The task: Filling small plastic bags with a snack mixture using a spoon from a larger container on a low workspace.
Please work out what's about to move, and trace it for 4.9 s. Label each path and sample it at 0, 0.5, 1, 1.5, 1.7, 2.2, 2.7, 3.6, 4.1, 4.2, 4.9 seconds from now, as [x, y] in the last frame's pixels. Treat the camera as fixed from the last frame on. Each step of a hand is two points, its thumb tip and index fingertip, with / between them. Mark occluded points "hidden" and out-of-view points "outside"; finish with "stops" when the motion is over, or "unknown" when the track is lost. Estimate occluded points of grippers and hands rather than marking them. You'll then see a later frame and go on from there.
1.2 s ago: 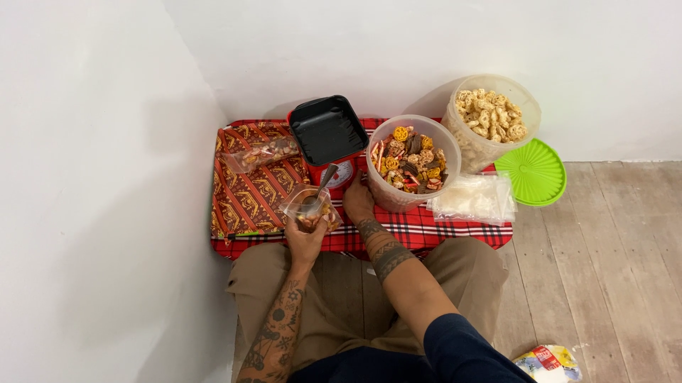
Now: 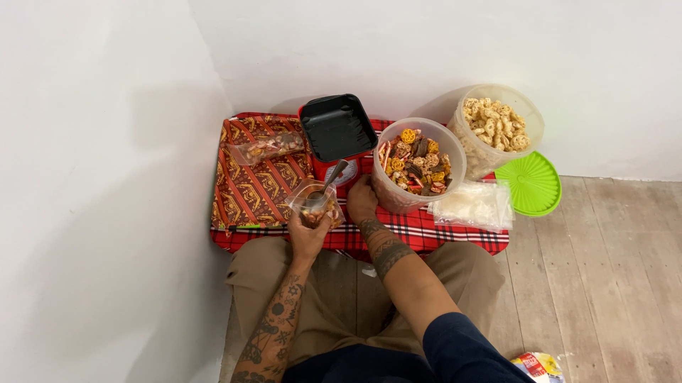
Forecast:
small open clear plastic bag of snacks: [315, 206] [316, 209] [334, 219] [350, 277] [357, 284] [355, 233] [356, 178] [374, 184] [373, 189] [374, 192] [368, 188]
metal spoon: [327, 184] [329, 187] [350, 203] [377, 254] [380, 268] [376, 199] [386, 160] [414, 179] [416, 183] [409, 189] [410, 183]
left hand: [332, 216]/[315, 198] [335, 217]/[317, 199] [345, 232]/[335, 207] [372, 290]/[350, 251] [379, 291]/[344, 246] [379, 242]/[348, 199] [383, 194]/[357, 139] [392, 207]/[376, 159] [386, 215]/[374, 169] [386, 219]/[374, 172] [382, 213]/[370, 169]
right hand: [361, 188]/[367, 178] [373, 222]/[373, 215] [403, 205]/[399, 186] [362, 282]/[372, 253] [364, 295]/[375, 267] [402, 230]/[396, 203] [432, 157]/[433, 153] [439, 175]/[424, 169] [430, 185]/[420, 182] [422, 188]/[411, 187] [426, 182]/[414, 180]

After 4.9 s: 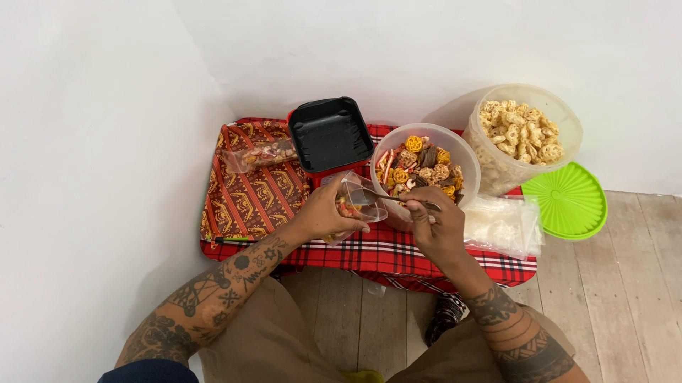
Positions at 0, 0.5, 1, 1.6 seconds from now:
metal spoon: [393, 199] [410, 184] [463, 161] [450, 180]
left hand: [369, 230]/[359, 181] [363, 224]/[348, 174] [360, 225]/[349, 183] [361, 215]/[349, 179]
right hand: [411, 199]/[399, 196] [440, 178]/[421, 178] [489, 151]/[475, 154] [468, 172]/[472, 167]

